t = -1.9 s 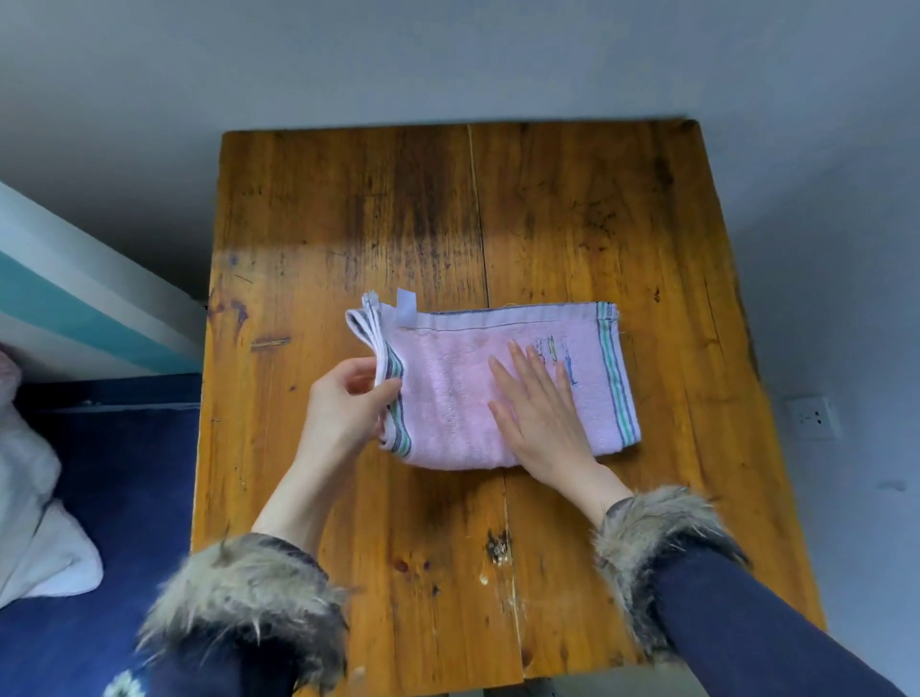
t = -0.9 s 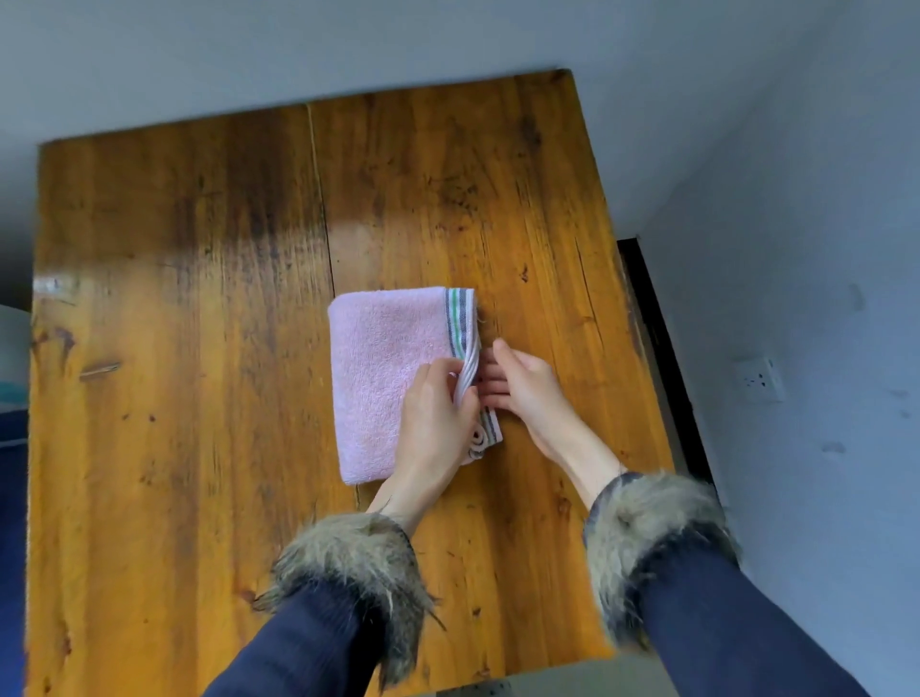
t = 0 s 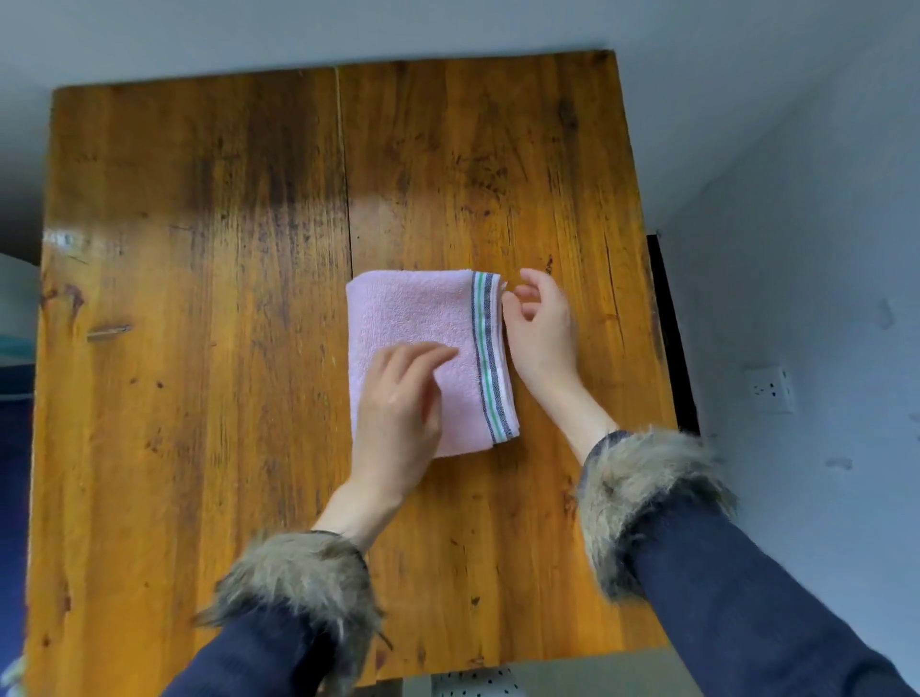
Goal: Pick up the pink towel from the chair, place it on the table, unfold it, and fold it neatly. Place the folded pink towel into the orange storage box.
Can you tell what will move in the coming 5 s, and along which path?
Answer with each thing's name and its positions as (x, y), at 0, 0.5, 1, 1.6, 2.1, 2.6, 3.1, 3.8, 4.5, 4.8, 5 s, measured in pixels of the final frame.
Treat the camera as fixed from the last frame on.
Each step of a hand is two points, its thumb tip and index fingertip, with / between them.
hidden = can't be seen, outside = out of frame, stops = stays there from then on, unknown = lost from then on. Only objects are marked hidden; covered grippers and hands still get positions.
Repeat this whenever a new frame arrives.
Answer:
pink towel with striped border: (430, 362) (425, 366) (424, 361) (427, 370) (430, 369) (389, 410) outside outside outside outside outside
left hand: (421, 376)/(447, 346) (429, 350)/(426, 298) (427, 385)/(424, 330) (357, 370)/(331, 335) (381, 364)/(362, 361) (314, 433)/(312, 425) outside unknown
right hand: (510, 292)/(518, 271) (458, 338)/(465, 290) (461, 375)/(469, 324) (499, 358)/(515, 341) (475, 348)/(481, 367) (433, 371)/(431, 365) outside outside outside outside outside

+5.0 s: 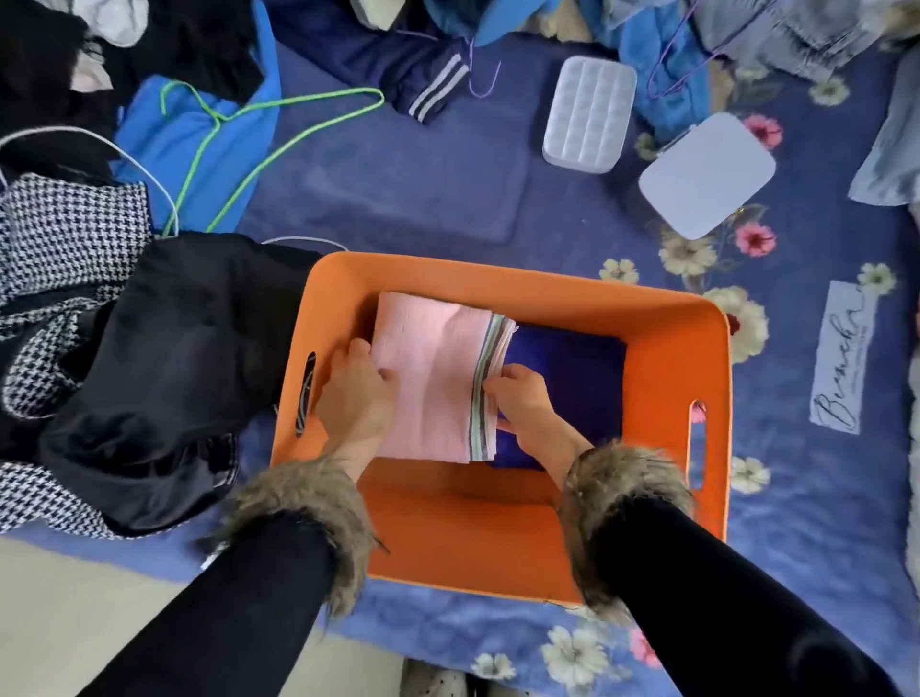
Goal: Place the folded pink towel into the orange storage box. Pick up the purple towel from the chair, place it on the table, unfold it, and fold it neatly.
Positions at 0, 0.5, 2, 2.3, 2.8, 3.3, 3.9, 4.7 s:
pink towel with striped border: (437, 379) (433, 379) outside outside hidden hidden hidden hidden
left hand: (378, 367)/(365, 355) (410, 442)/(418, 333) unknown
right hand: (492, 388)/(487, 394) (458, 428)/(449, 344) unknown

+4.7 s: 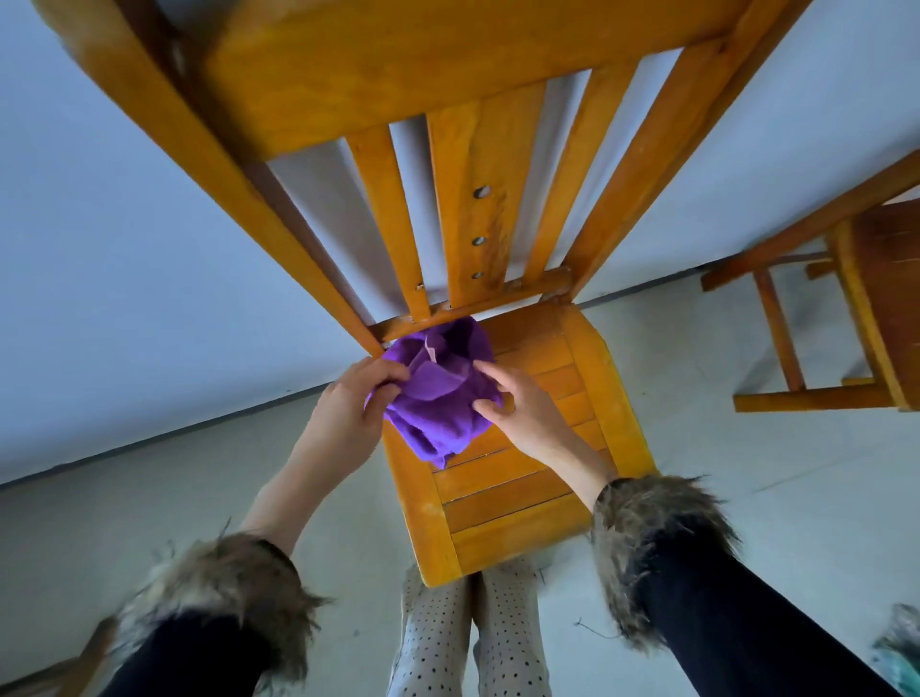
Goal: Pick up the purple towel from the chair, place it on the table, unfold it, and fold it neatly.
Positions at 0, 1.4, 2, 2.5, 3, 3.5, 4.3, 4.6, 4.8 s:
purple towel: (437, 388) (423, 396) outside hidden hidden outside outside outside outside
left hand: (384, 385)/(407, 380) (340, 377)/(346, 378) unknown
right hand: (476, 400)/(473, 360) (473, 359)/(470, 334) unknown

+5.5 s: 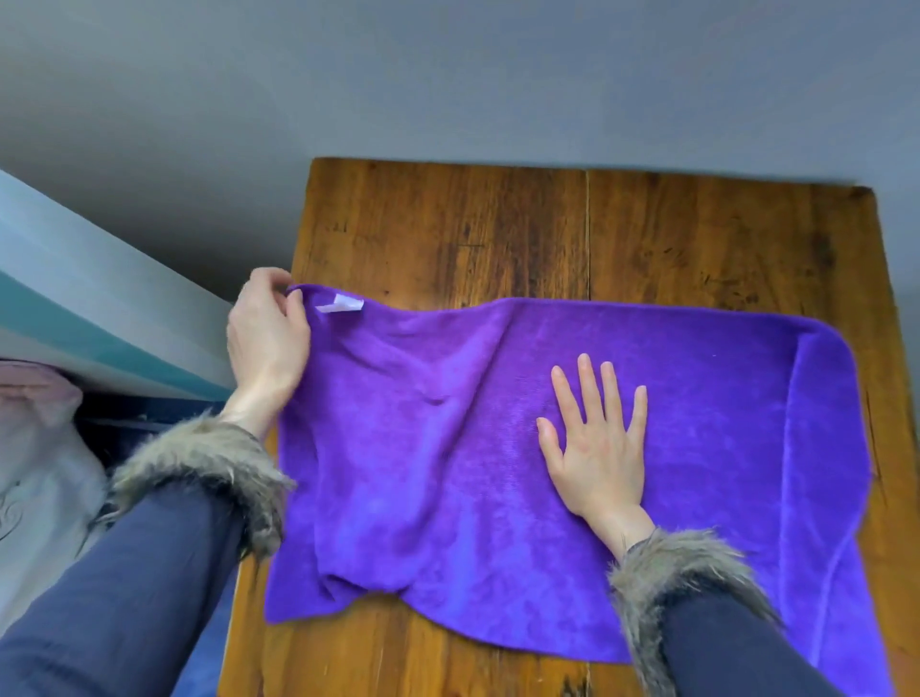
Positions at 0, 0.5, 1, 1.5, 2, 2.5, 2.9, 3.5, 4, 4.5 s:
purple towel: (568, 474) (549, 466) (558, 470) (546, 472) (540, 476) (531, 467) (542, 478) (579, 477) (607, 482) (584, 475)
left hand: (291, 292)/(288, 279) (373, 400)/(360, 352) (291, 510)/(263, 468) (251, 540)/(241, 548) (221, 554)/(210, 558) (514, 577)/(513, 511) (657, 595)/(634, 531) (766, 606)/(743, 568) (911, 648)/(847, 606) (864, 676)/(828, 623)
right hand: (545, 420)/(560, 374) (547, 417)/(562, 371) (462, 460)/(484, 400) (441, 504)/(463, 446) (447, 509)/(459, 446) (596, 573)/(604, 507) (777, 597)/(795, 529) (854, 445)/(846, 433) (892, 436)/(871, 421) (855, 435)/(836, 419)

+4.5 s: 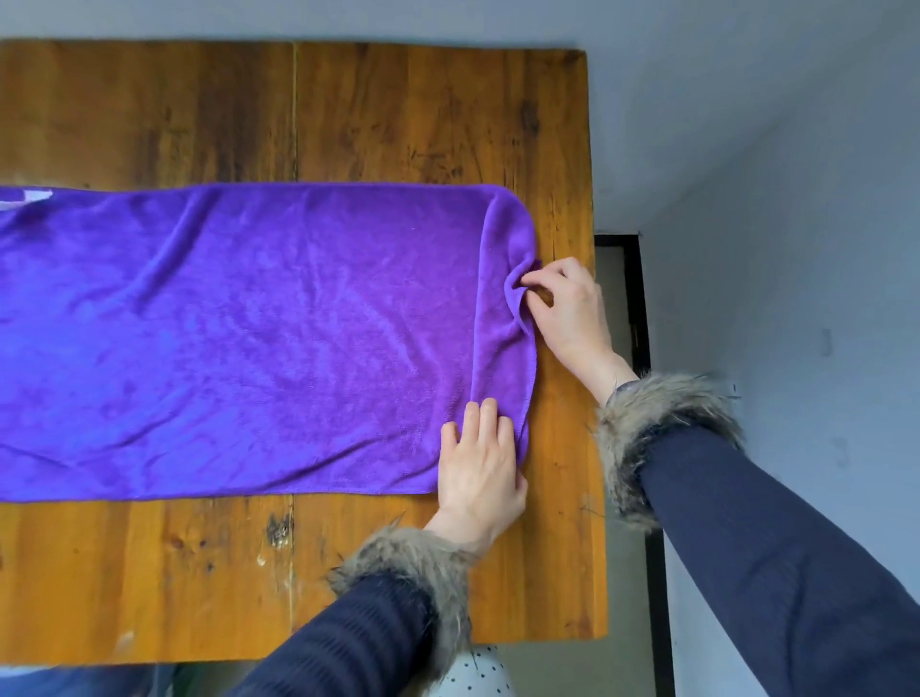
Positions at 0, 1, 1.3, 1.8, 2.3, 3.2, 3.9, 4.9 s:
purple towel: (259, 341) (223, 356) (140, 367) outside (75, 369) (93, 367) outside outside
left hand: (514, 484)/(496, 449) (381, 416)/(382, 420) (225, 388)/(216, 402) outside outside outside outside unknown
right hand: (531, 290)/(524, 279) (540, 229)/(527, 228) (333, 153)/(359, 153) outside outside outside/(10, 203) outside unknown

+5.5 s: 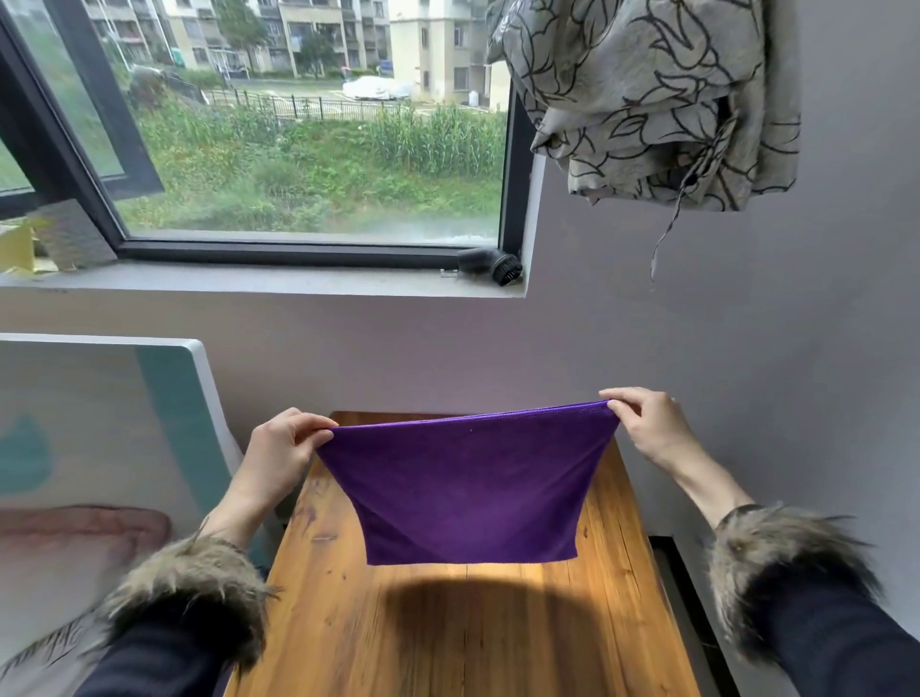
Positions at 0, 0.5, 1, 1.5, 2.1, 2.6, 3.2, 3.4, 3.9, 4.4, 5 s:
purple towel: (469, 486) (469, 435) (487, 465) (481, 639) (481, 599) (479, 600) (479, 601) (479, 600) (479, 605) stops
left hand: (328, 432)/(338, 426) (349, 370)/(357, 370) (363, 467)/(371, 468) (354, 688)/(361, 696) (381, 544)/(382, 546) (388, 543)/(383, 543) (378, 631)/(375, 648) (374, 637)/(374, 650) (372, 640)/(371, 651) (394, 542)/(394, 547) (389, 543)/(392, 552)
right hand: (610, 401)/(600, 396) (598, 354)/(588, 360) (619, 451)/(609, 453) (635, 694)/outside (590, 544)/(584, 550) (575, 539)/(575, 544) (580, 614)/(581, 633) (582, 625)/(584, 648) (590, 633)/(587, 645) (567, 551)/(567, 555) (577, 553)/(572, 564)

